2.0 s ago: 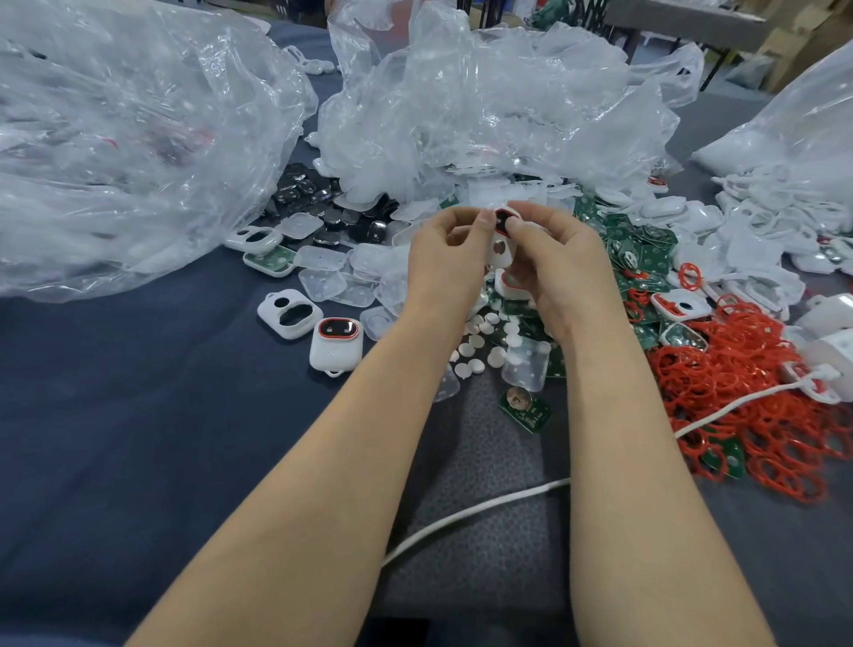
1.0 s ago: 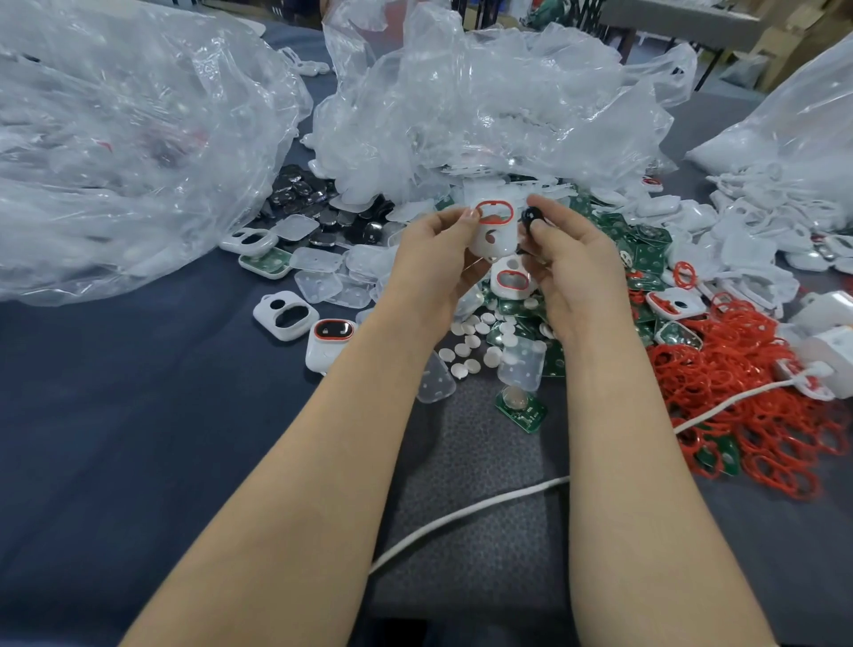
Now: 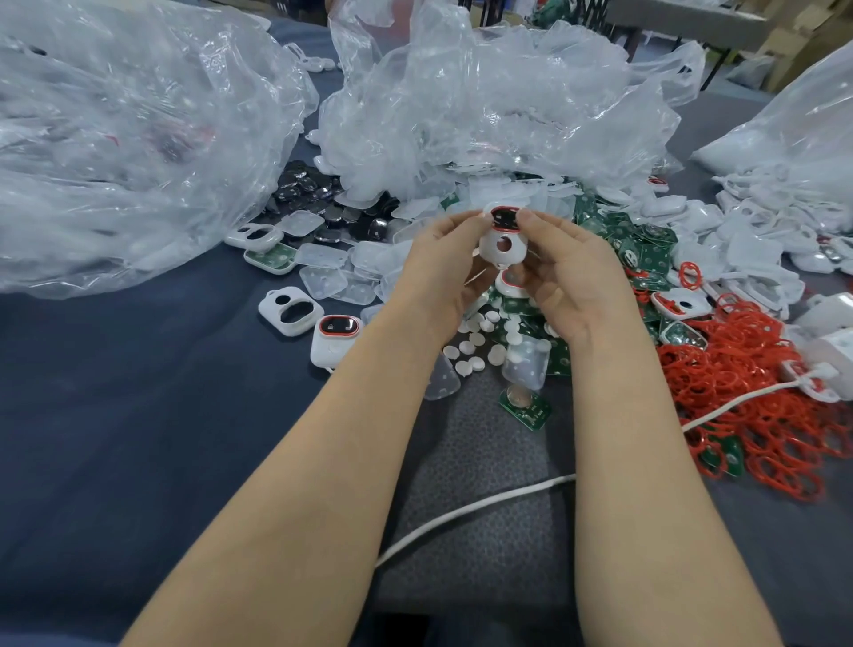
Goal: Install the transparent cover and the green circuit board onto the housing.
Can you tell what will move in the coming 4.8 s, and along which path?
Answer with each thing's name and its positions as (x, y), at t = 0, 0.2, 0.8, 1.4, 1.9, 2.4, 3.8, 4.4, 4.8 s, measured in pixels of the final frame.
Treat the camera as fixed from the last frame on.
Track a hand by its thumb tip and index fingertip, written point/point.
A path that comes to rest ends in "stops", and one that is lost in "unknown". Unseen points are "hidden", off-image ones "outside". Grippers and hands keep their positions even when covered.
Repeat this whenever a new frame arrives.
white housing with red ring: (503, 240) (504, 245) (500, 244) (501, 242) (502, 240) (502, 247) (509, 226) (480, 223) (493, 227)
black oval lens: (505, 217) (507, 222) (502, 224) (500, 220) (501, 218) (504, 227) (511, 203) (474, 213) (492, 219)
left hand: (493, 216)/(494, 215) (497, 213)/(500, 220) (493, 218)/(500, 218) (493, 218)/(503, 219) (491, 215)/(494, 212) (497, 223)/(504, 225) (493, 200)/(509, 208) (470, 221)/(467, 221) (483, 221)/(485, 214)
right hand: (511, 219)/(508, 221) (511, 220)/(503, 221) (509, 216)/(504, 220) (509, 210)/(500, 223) (511, 212)/(508, 205) (510, 221)/(501, 219) (521, 199)/(515, 201) (515, 219)/(502, 196) (498, 218)/(501, 222)

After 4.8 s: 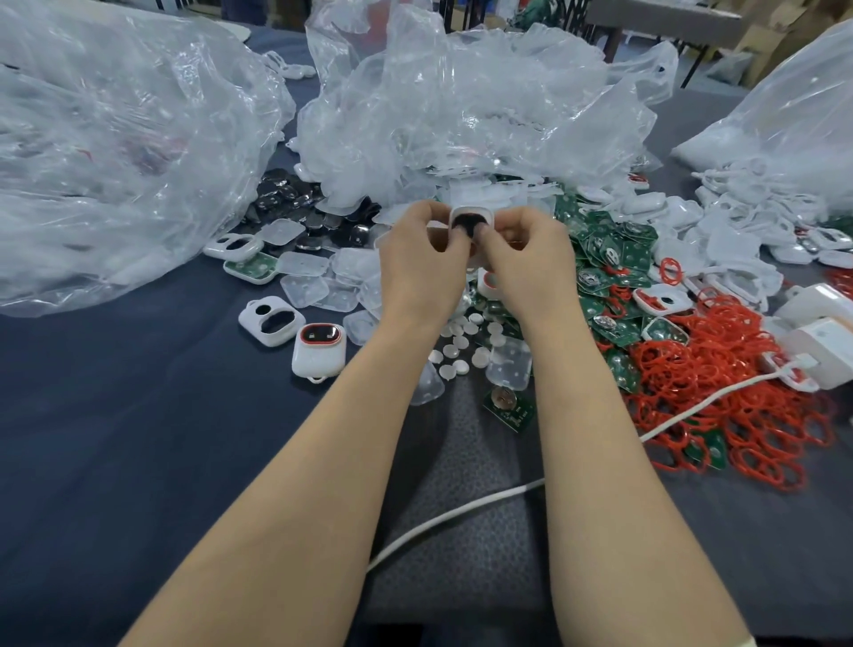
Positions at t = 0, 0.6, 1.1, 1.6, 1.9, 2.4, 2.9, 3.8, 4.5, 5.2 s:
white housing with red ring: (471, 229) (468, 228) (424, 212) (437, 227) (442, 228) (447, 229) (453, 226) (452, 223) (463, 223) (466, 224)
black oval lens: (469, 221) (465, 219) (422, 200) (432, 215) (438, 217) (441, 216) (453, 216) (450, 211) (462, 211) (465, 213)
small white round button: hidden hidden (470, 326) (492, 232) (485, 219) (478, 226) (458, 235) (459, 231) (462, 234) hidden
left hand: (461, 224)/(461, 217) (460, 224)/(461, 213) (416, 206)/(411, 193) (430, 228)/(426, 211) (429, 226)/(428, 208) (433, 229)/(434, 207) (458, 235)/(448, 206) (454, 231)/(445, 201) (454, 237)/(456, 211) (457, 230)/(457, 208)
right hand: (475, 221)/(479, 224) (474, 218)/(480, 224) (470, 324)/(477, 312) (490, 232)/(489, 229) (482, 219)/(487, 218) (477, 226)/(477, 208) (468, 229)/(461, 228) (462, 222)/(459, 214) (458, 227)/(482, 225) (465, 235)/(476, 234)

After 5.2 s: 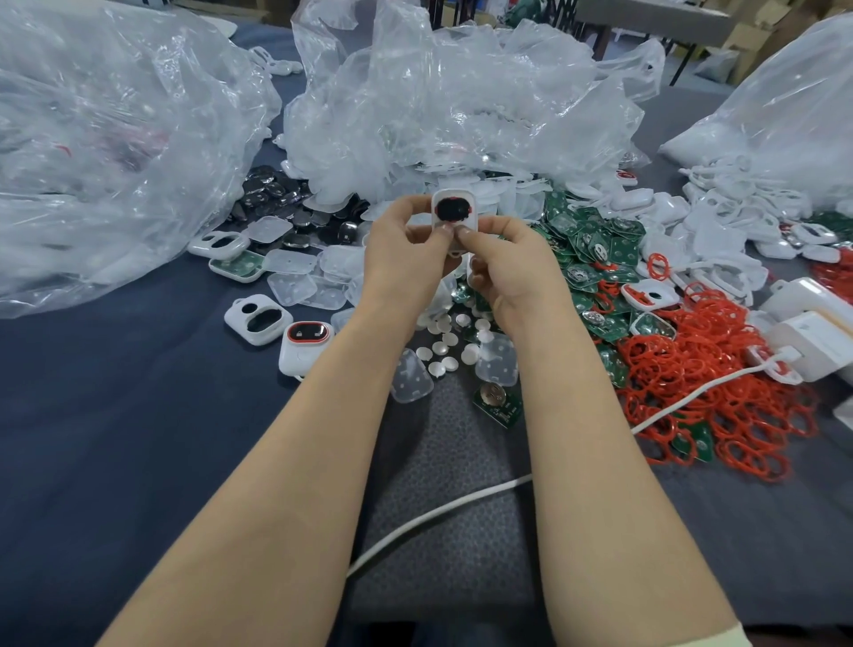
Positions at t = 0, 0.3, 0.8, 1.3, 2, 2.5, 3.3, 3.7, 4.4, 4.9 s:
white housing with red ring: (454, 220) (454, 218) (460, 217) (460, 214) (453, 208) (391, 201) (442, 233) (446, 229) (442, 222) (450, 225)
black oval lens: (453, 209) (453, 207) (459, 206) (459, 202) (453, 194) (387, 187) (435, 220) (444, 214) (441, 214) (449, 218)
transparent cover: (411, 378) (411, 378) (411, 378) (411, 378) (411, 378) (401, 366) (459, 211) (448, 222) (442, 219) (450, 222)
left hand: (446, 226)/(445, 204) (448, 223)/(444, 202) (463, 227)/(458, 211) (460, 229)/(457, 204) (446, 219)/(450, 199) (393, 215)/(384, 189) (423, 228)/(439, 218) (424, 230)/(437, 220) (440, 225)/(431, 218) (446, 223)/(442, 220)
right hand: (454, 231)/(465, 230) (454, 232)/(454, 230) (463, 227)/(457, 230) (462, 218)/(457, 227) (451, 205)/(462, 222) (396, 343)/(404, 333) (466, 208)/(475, 209) (453, 216)/(460, 226) (452, 213)/(477, 216) (460, 209)/(467, 218)

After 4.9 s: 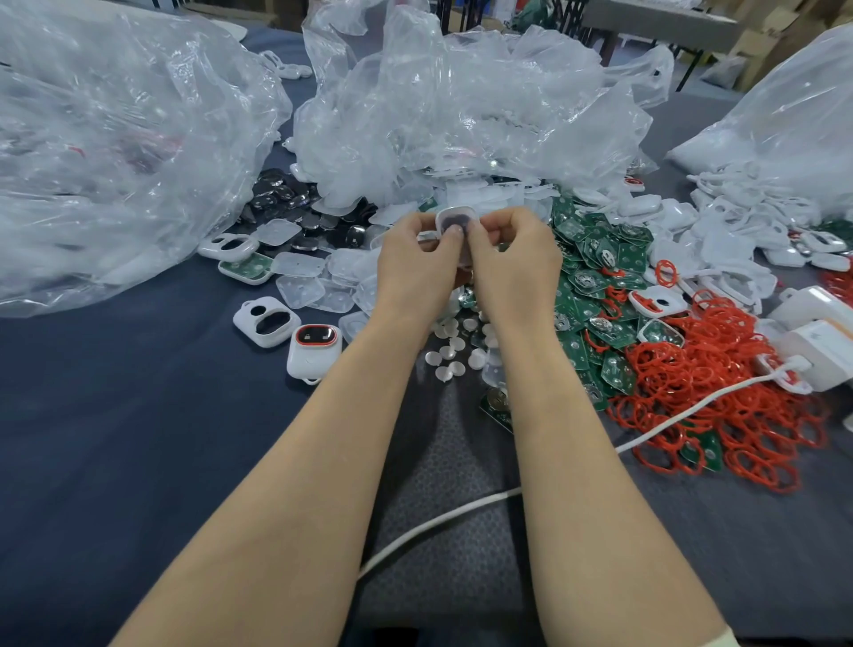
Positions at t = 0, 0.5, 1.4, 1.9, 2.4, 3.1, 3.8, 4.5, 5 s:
white housing with red ring: (458, 229) (454, 231) (461, 247) (466, 249) (461, 245) (472, 262) (458, 247) stops
black oval lens: (457, 223) (454, 224) (459, 235) (462, 237) (459, 233) (471, 250) (454, 236) stops
transparent cover: (458, 227) (453, 231) (461, 246) (465, 248) (461, 242) (472, 261) (457, 246) stops
green circuit board: hidden hidden hidden (566, 222) (519, 215) (521, 222) (539, 297) (514, 223) (492, 227)
left hand: (455, 227)/(450, 224) (445, 221)/(447, 226) (453, 228)/(450, 227) (457, 245)/(460, 232) (437, 222)/(460, 229) (465, 255)/(457, 249) (447, 246)/(448, 232) (449, 239)/(456, 236) (453, 246)/(459, 236)
right hand: (469, 214)/(476, 223) (467, 219)/(471, 224) (566, 242)/(555, 240) (588, 207)/(575, 201) (524, 224)/(508, 198) (530, 238)/(525, 204) (513, 314)/(521, 286) (486, 226)/(500, 201) (508, 227)/(503, 207)

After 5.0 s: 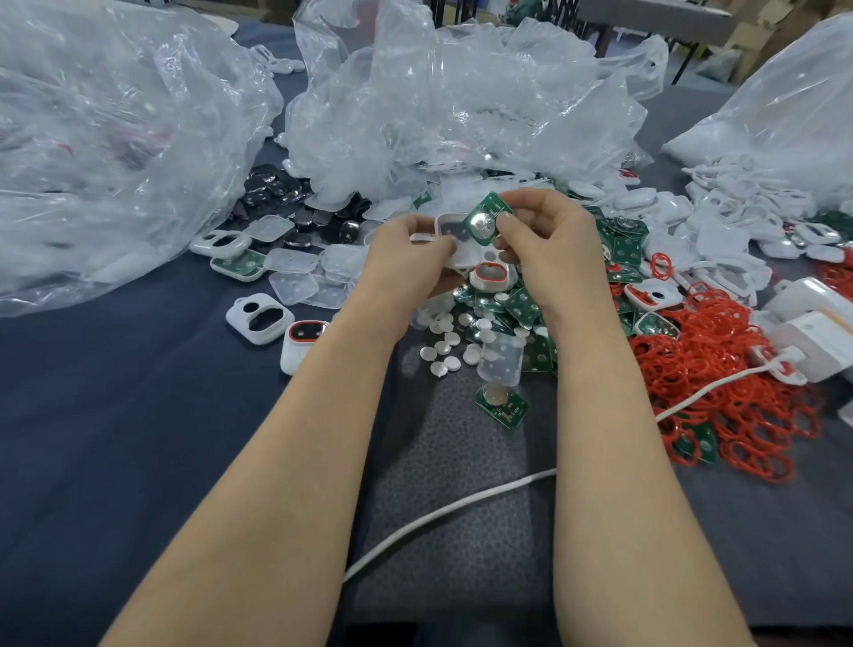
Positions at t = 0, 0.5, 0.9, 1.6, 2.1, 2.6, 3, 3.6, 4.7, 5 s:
white housing with red ring: (457, 244) (456, 251) (459, 253) (455, 250) (454, 242) (459, 235) (549, 189) (555, 165) (436, 223) (438, 233)
green circuit board: (486, 220) (465, 233) (461, 240) (455, 239) (454, 237) (459, 227) (549, 183) (555, 161) (436, 219) (436, 224)
white back cover: hidden hidden hidden hidden hidden hidden hidden hidden (485, 202) (469, 213)
left hand: (447, 239)/(453, 230) (436, 224)/(451, 225) (440, 224)/(455, 226) (438, 224)/(450, 227) (444, 227)/(446, 225) (459, 230)/(454, 220) (545, 179)/(542, 178) (549, 162)/(551, 153) (432, 214)/(427, 198) (437, 223)/(437, 206)
right hand: (503, 220)/(497, 199) (482, 226)/(466, 211) (479, 226)/(460, 215) (471, 225)/(458, 205) (473, 222)/(470, 216) (477, 222)/(476, 215) (624, 230)/(621, 201) (580, 194)/(583, 190) (494, 209)/(504, 185) (482, 207)/(486, 193)

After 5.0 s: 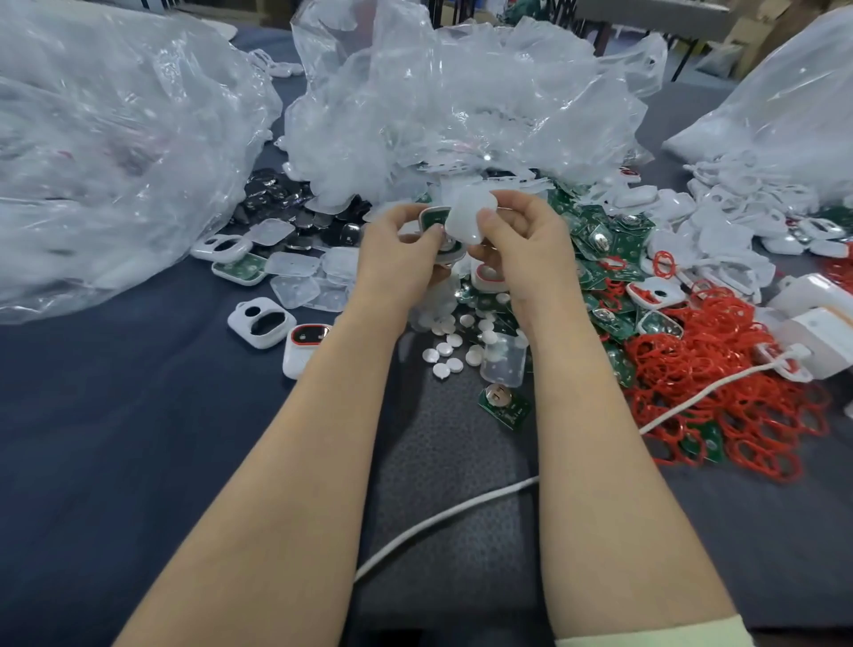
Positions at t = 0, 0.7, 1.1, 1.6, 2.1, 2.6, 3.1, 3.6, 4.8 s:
white housing with red ring: (439, 236) (450, 250) (455, 253) (451, 256) (443, 235) (465, 229) (439, 218) (451, 209) (463, 224)
black oval lens: hidden hidden hidden hidden hidden hidden (437, 226) (451, 224) (456, 227)
white back cover: (469, 216) (452, 230) (456, 232) (451, 237) (443, 221) (469, 220) hidden hidden hidden
left hand: (437, 226)/(437, 209) (428, 222)/(449, 214) (441, 223)/(455, 216) (433, 226)/(444, 216) (443, 236)/(426, 201) (451, 237)/(462, 189) (419, 217)/(427, 216) (432, 217)/(432, 211) (437, 216)/(446, 223)
right hand: (482, 209)/(486, 196) (463, 217)/(463, 210) (465, 221)/(464, 210) (462, 221)/(458, 226) (456, 232)/(451, 217) (470, 206)/(466, 210) (452, 228)/(444, 200) (449, 223)/(445, 221) (473, 220)/(472, 204)

